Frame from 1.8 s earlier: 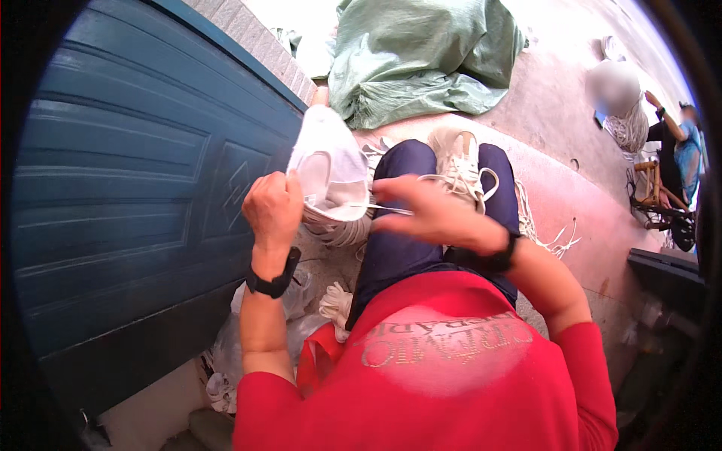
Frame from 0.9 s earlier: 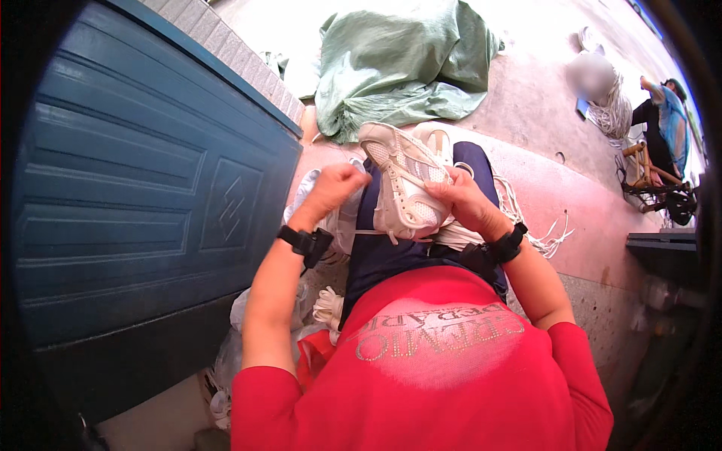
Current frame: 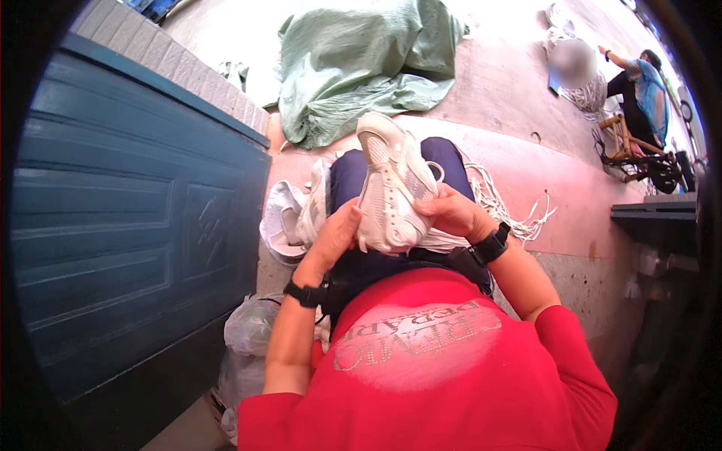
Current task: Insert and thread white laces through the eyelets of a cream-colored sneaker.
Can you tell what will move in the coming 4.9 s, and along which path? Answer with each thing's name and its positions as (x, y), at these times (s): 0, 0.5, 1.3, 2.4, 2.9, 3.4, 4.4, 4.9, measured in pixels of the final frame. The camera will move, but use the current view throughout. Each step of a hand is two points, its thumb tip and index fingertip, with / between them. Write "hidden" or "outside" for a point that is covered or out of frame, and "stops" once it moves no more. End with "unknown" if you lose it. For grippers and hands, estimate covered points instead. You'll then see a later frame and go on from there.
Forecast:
white shoelace: hidden hidden hidden (501, 142) (448, 209) (392, 198) (382, 164) (374, 161)
left hand: (356, 202)/(369, 200) (388, 198)/(369, 200) (389, 205)/(374, 198) (479, 176)/(478, 180) (424, 217)/(420, 222) (386, 172)/(387, 183) (386, 190)/(382, 182) (371, 168)/(368, 164)
right hand: (416, 203)/(393, 189) (421, 210)/(430, 194) (411, 208)/(419, 200) (538, 131)/(535, 125) (495, 202)/(487, 186) (390, 188)/(384, 195) (393, 164)/(396, 170) (382, 168)/(381, 170)

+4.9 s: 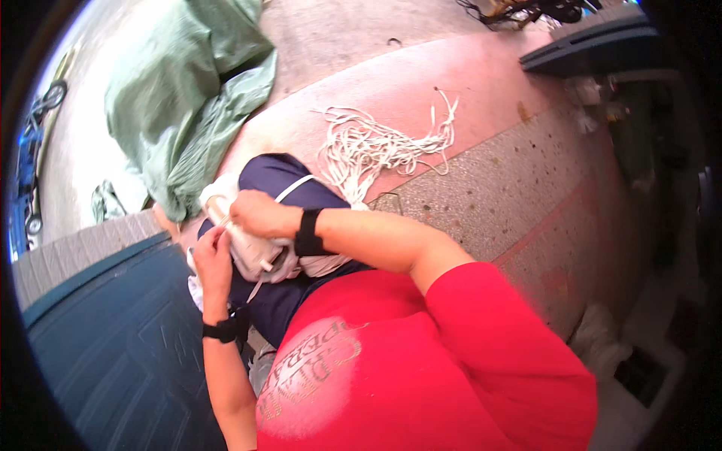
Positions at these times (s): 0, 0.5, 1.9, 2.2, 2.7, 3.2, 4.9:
white shoelace: (226, 221) (213, 220) (218, 219) (205, 238) (271, 212) (214, 286) (235, 208)
left hand: (225, 235)/(222, 230) (222, 234)/(218, 230) (224, 232)/(220, 234) (150, 276)/(149, 283) outside unknown
right hand: (238, 220)/(240, 219) (232, 228)/(227, 221) (230, 227)/(231, 222) (259, 215)/(260, 206) (511, 156)/(508, 153) (632, 126)/(631, 118) (250, 205)/(254, 197)

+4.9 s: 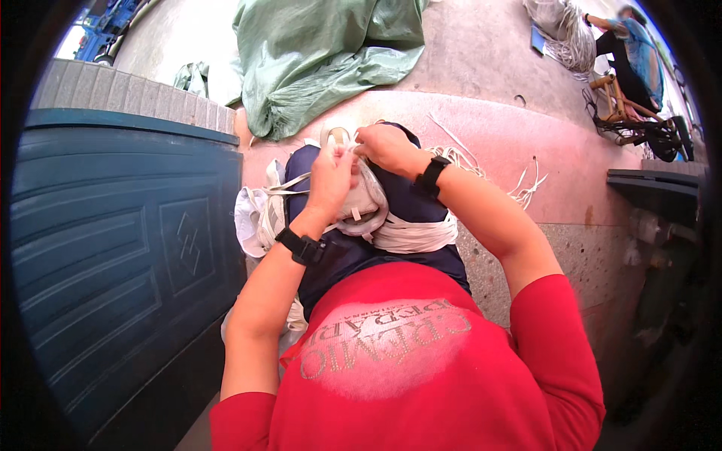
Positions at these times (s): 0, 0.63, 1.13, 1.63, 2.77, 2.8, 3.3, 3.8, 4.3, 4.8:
white shoelace: (347, 149) (353, 147) (351, 156) (351, 154) (329, 166) (327, 166) (339, 150) (340, 159) (349, 160) (382, 174)
left hand: (348, 152)/(349, 150) (358, 160)/(351, 161) (332, 207)/(337, 205) (328, 159)/(330, 161) (321, 175)/(324, 180) (321, 173)/(324, 177) (331, 159)/(327, 158) (343, 171)/(331, 171) (327, 170)/(326, 164) (409, 210)/(410, 208)
right hand: (360, 155)/(366, 151) (368, 159)/(367, 157) (501, 201)/(494, 193) (524, 180)/(519, 173) (339, 171)/(340, 160) (338, 170)/(341, 159) (343, 150)/(356, 150) (349, 175)/(350, 173) (329, 177)/(335, 177) (375, 121)/(361, 144)

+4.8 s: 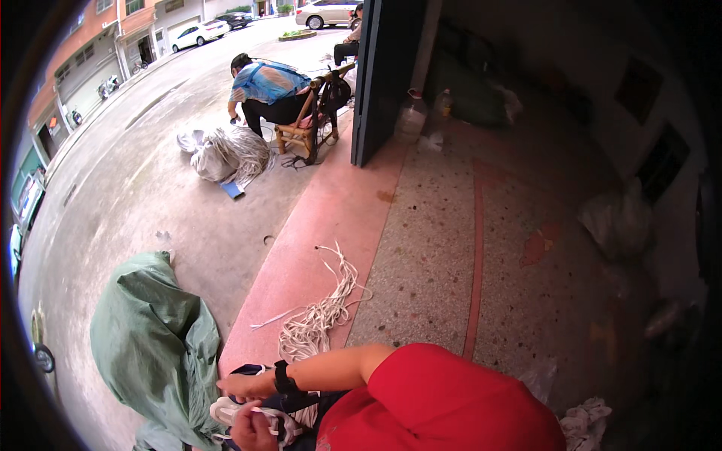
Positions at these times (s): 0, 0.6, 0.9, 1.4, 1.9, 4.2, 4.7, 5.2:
white shoelace: (245, 406) (237, 413) (235, 428) (239, 420) (199, 439) (208, 411) (236, 420) (242, 417)
left hand: (250, 412)/(254, 409) (237, 420)/(242, 415) (241, 430)/(252, 431) (234, 432)/(230, 427) (236, 419)/(234, 413) (177, 423)/(181, 419) unknown
right hand: (218, 386)/(232, 401) (240, 412)/(239, 418) (234, 428)/(235, 432) (247, 412)/(254, 419) (130, 331)/(138, 331) unknown

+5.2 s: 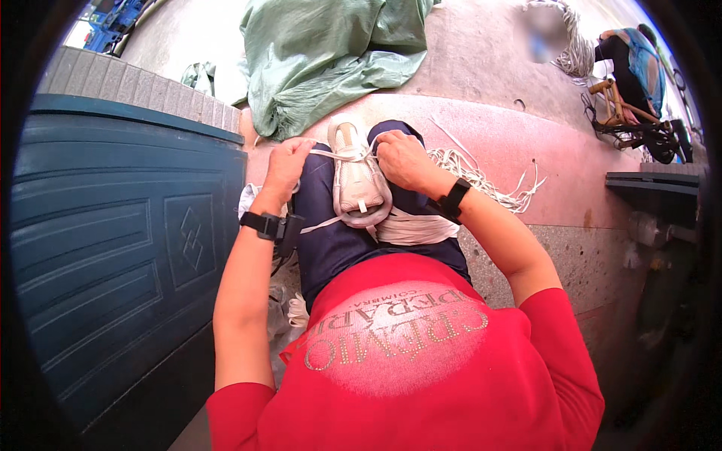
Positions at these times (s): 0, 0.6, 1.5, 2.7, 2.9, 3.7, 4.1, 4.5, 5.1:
white shoelace: (352, 156) (348, 155) (349, 155) (348, 128) (350, 121) (348, 124) (400, 136) (373, 145) (337, 159)
left hand: (313, 144)/(317, 146) (326, 164)/(324, 164) (336, 176)/(330, 172) (352, 119)/(349, 108) (347, 122)/(343, 110) (347, 125)/(343, 112) (373, 134)/(369, 122) (330, 138)/(333, 133) (321, 161)/(318, 163)
right hand: (383, 159)/(382, 155) (373, 160)/(373, 156) (379, 163)/(379, 161) (367, 165)/(369, 166) (368, 164)/(368, 161) (364, 162)/(365, 160) (457, 99)/(447, 93) unknown

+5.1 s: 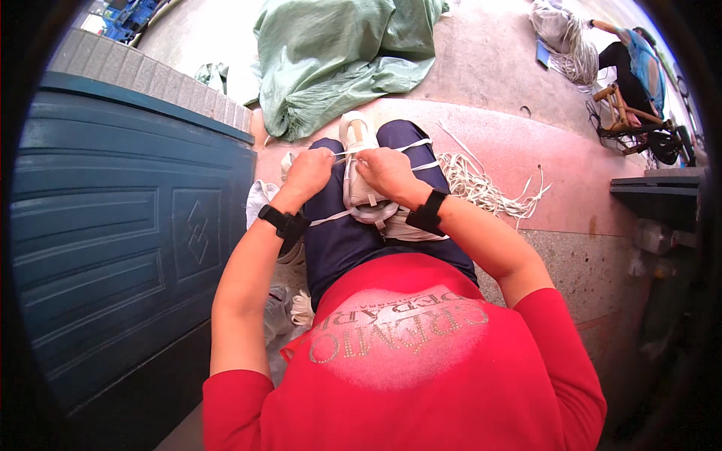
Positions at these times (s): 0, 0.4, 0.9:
left hand: (332, 157)/(329, 159) (333, 153)/(334, 154) (364, 145)/(361, 142)

